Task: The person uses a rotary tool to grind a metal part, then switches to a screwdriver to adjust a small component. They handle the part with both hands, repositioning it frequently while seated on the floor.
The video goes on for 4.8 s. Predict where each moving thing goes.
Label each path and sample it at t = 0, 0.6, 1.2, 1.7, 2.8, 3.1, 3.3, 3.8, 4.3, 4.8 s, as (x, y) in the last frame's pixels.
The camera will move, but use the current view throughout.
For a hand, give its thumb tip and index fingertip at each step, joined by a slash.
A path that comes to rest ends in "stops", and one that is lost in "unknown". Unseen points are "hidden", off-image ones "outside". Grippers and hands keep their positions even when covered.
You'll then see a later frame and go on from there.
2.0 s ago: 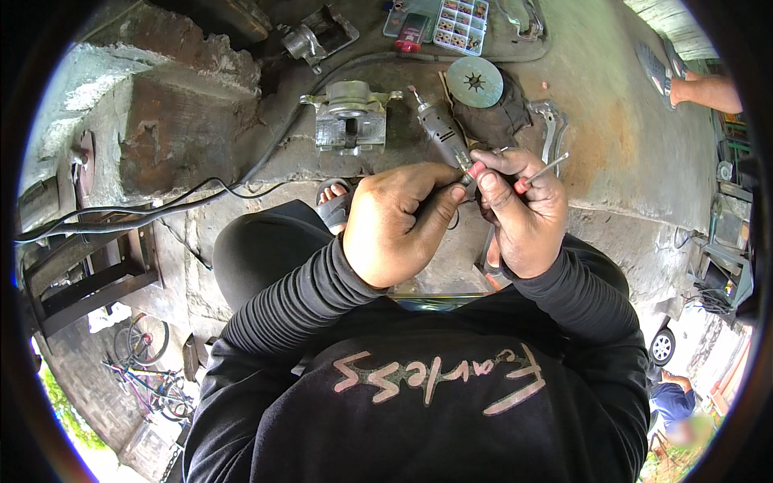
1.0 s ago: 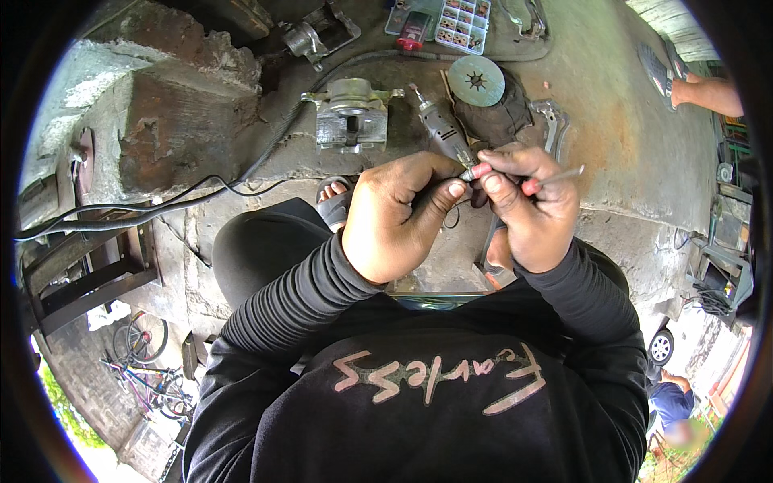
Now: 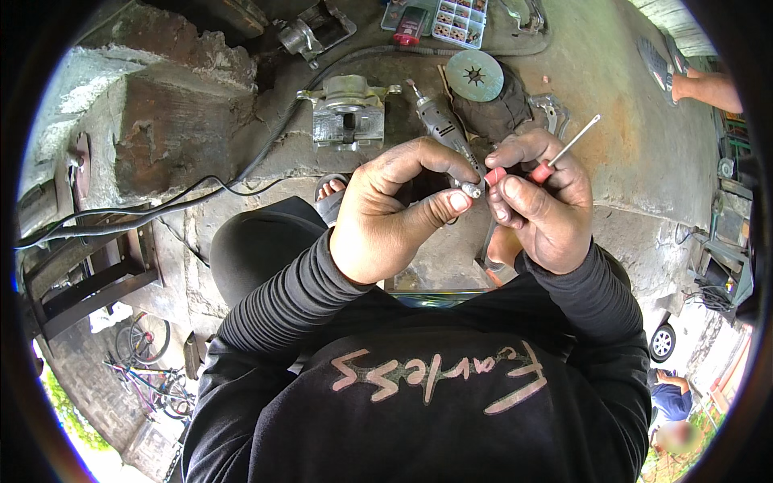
small red-handled screwdriver: (547, 168) (554, 158) (546, 161) (515, 172) (535, 159) (535, 156) (538, 163) (532, 169) (550, 185) (548, 191)
pink sanding band: (495, 176) (501, 159) (495, 160) (466, 178) (478, 161) (484, 165) (482, 168) (481, 186) stops
bare metal sanding mandrel: (466, 187) (469, 183) (460, 176) (451, 173) (471, 178) (475, 181) (474, 183) (467, 185) stops
left hand: (471, 205)/(469, 181) (463, 201)/(457, 178) (459, 189)/(456, 171) (457, 183)/(456, 168) (473, 192)/(469, 180) (474, 192)/(463, 177) (472, 193)/(460, 168) (472, 197)/(443, 178) (457, 178)/(459, 167) (460, 197)/(457, 186)
right hand: (507, 183)/(497, 159) (513, 163)/(502, 144) (499, 166)/(490, 148) (468, 188)/(474, 170) (491, 168)/(491, 154) (495, 165)/(491, 147) (493, 169)/(486, 152) (489, 195)/(485, 179) (492, 199)/(499, 180) (486, 200)/(501, 193)

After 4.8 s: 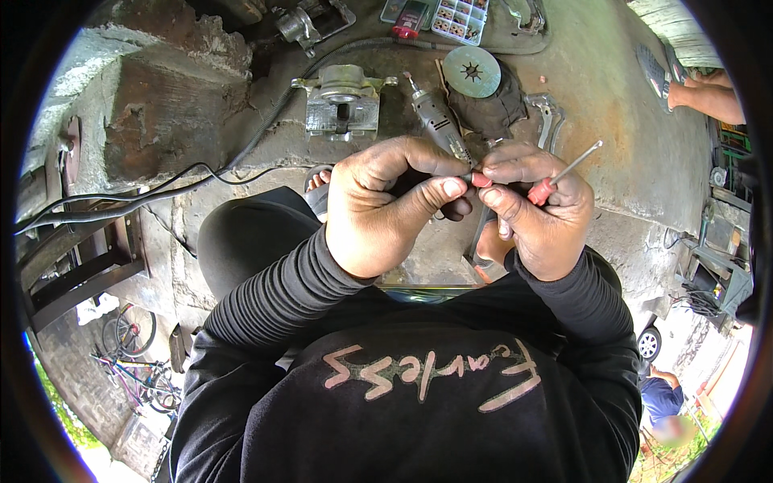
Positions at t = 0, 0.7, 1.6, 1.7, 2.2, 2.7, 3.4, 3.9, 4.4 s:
small red-handled screwdriver: (547, 186) (529, 179) (506, 117) (506, 107) (507, 102) (466, 118) (467, 172) (481, 190) (472, 193)
pink sanding band: (481, 180) (476, 177) (474, 124) (480, 116) (491, 109) (493, 105) (495, 99) stops
bare metal sanding mandrel: (464, 178) (463, 172) (427, 159) (443, 176) (454, 233) (435, 148) (448, 165) (463, 195) (461, 195)
left hand: (459, 188)/(456, 177) (455, 179)/(452, 176) (411, 159)/(412, 155) (432, 176)/(434, 176) (458, 227)/(451, 221) (426, 143)/(428, 139) (445, 153)/(455, 148) (456, 180)/(463, 174) (458, 191)/(465, 179)
right hand: (483, 193)/(499, 186) (473, 184)/(480, 167) (479, 126)/(476, 121) (485, 110)/(480, 108) (492, 97)/(493, 98) (461, 104)/(452, 119) (464, 198)/(490, 175) (460, 225)/(501, 192) (452, 232)/(494, 194)

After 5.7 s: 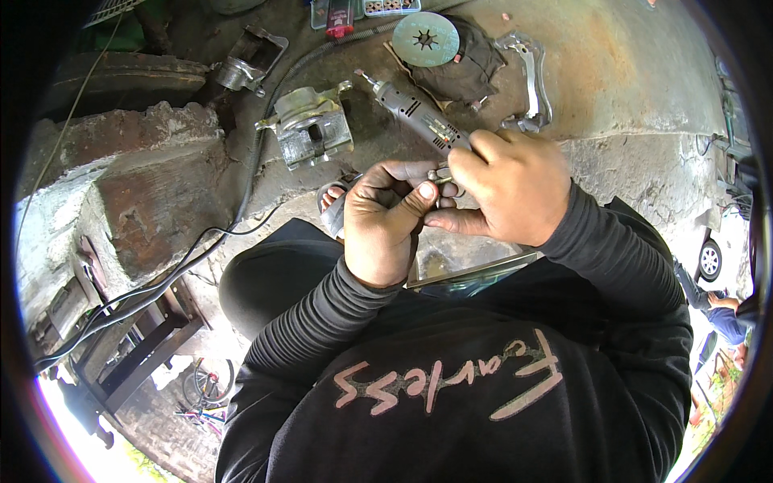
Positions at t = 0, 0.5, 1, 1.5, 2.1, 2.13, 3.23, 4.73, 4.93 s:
small red-handled screwdriver: (448, 179) (436, 166) (563, 211) (631, 245) hidden hidden hidden hidden (524, 143)
bare metal sanding mandrel: (435, 186) (428, 170) (443, 160) (455, 185) hidden hidden hidden hidden hidden
left hand: (427, 187)/(429, 171) (419, 172)/(422, 152) (428, 156)/(437, 135) (453, 184)/(458, 180) (406, 219)/(409, 218) (403, 216)/(406, 215) unknown
right hand: (436, 223)/(474, 173) (433, 210)/(464, 156) (482, 190)/(528, 157) (619, 245)/(627, 234) (576, 272)/(580, 248) (576, 268)/(579, 244) (499, 157)/(485, 117) (487, 172)/(492, 143) (519, 165)/(521, 135)

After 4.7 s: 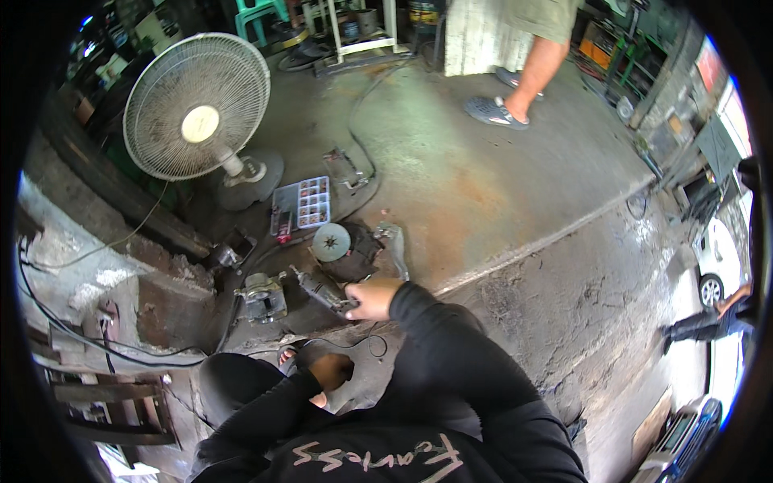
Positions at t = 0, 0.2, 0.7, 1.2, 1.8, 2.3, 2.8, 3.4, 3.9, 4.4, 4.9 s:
small red-handled screwdriver: hidden (371, 294) (352, 309) (334, 322) (331, 325) (335, 206) (331, 193) (397, 206) (384, 239) (303, 297) (283, 305)
mandrel with worn sanding drum: hidden hidden hidden hidden hidden (335, 215) (333, 202) (364, 214) (342, 253) (286, 310) (270, 318)
left hand: (345, 376)/(348, 376) (348, 357)/(351, 356) (361, 346)/(364, 342) (349, 339)/(346, 324) (338, 338)/(337, 329) (338, 344)/(338, 337) (330, 338)/(330, 332) (332, 219)/(326, 217) (320, 253)/(333, 254) (284, 323)/(284, 326) (272, 329)/(270, 320)
right hand: (349, 317)/(357, 301) (365, 308)/(373, 291) (322, 338)/(325, 331) (345, 332)/(345, 330) (339, 330)/(338, 322) (338, 210)/(338, 206) (334, 200)/(334, 194) (367, 223)/(369, 203) (351, 256)/(346, 238) (287, 314)/(282, 298) (269, 327)/(267, 309)

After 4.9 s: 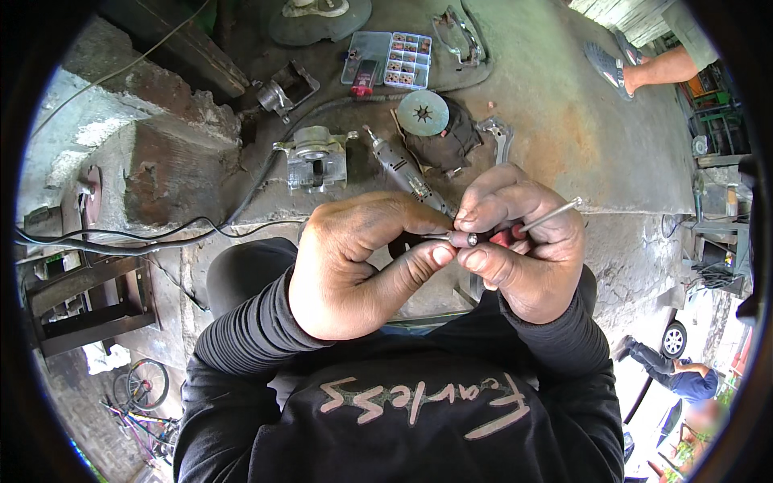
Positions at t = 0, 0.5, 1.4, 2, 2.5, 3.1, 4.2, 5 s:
small red-handled screwdriver: (517, 232) (522, 227) (497, 230) (474, 219) hidden hidden (513, 231) (528, 227)
mandrel with worn sanding drum: (459, 239) (474, 233) (476, 234) (459, 223) (456, 220) (451, 218) (461, 210) (479, 233)
left hand: (449, 256)/(445, 237) (456, 250)/(463, 227) (449, 256)/(458, 235) (442, 246)/(438, 233) (433, 238)/(445, 220) (433, 234)/(441, 221) (451, 226)/(455, 218) (464, 250)/(465, 249)
right hand: (460, 258)/(470, 225) (501, 258)/(494, 216) (450, 266)/(503, 224) (445, 251)/(489, 223) (443, 249)/(491, 238) (438, 246)/(481, 235) (465, 240)/(470, 197) (489, 250)/(478, 219)

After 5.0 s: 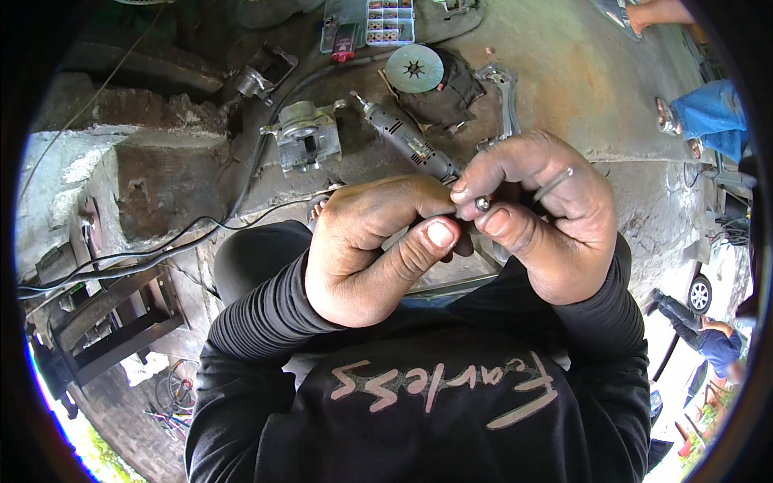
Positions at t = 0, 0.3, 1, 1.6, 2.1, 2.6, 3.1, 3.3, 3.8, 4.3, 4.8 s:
small red-handled screwdriver: (536, 197) (524, 196) (452, 155) (447, 155) (445, 160) (451, 167) (446, 168) (446, 169) (439, 166) (441, 163) (435, 166)
mandrel with worn sanding drum: (472, 208) (464, 214) (429, 168) (427, 169) (426, 172) (415, 169) (422, 175) stops
left hand: (454, 230)/(460, 226) (451, 233)/(459, 241) (426, 184)/(433, 204) (425, 186)/(443, 206) (419, 185)/(442, 206) (413, 189)/(434, 214) (413, 191)/(429, 219) (411, 191)/(431, 224) (409, 190)/(429, 219) (421, 182)/(434, 200) (404, 176)/(421, 193)
right hand: (482, 233)/(467, 189) (489, 240)/(454, 192) (410, 260)/(465, 143) (425, 232)/(464, 145) (421, 231)/(457, 147) (428, 227)/(458, 158) (419, 236)/(467, 161) (416, 237)/(468, 160) (419, 236)/(461, 164) (426, 226)/(472, 166) (422, 226)/(468, 168)

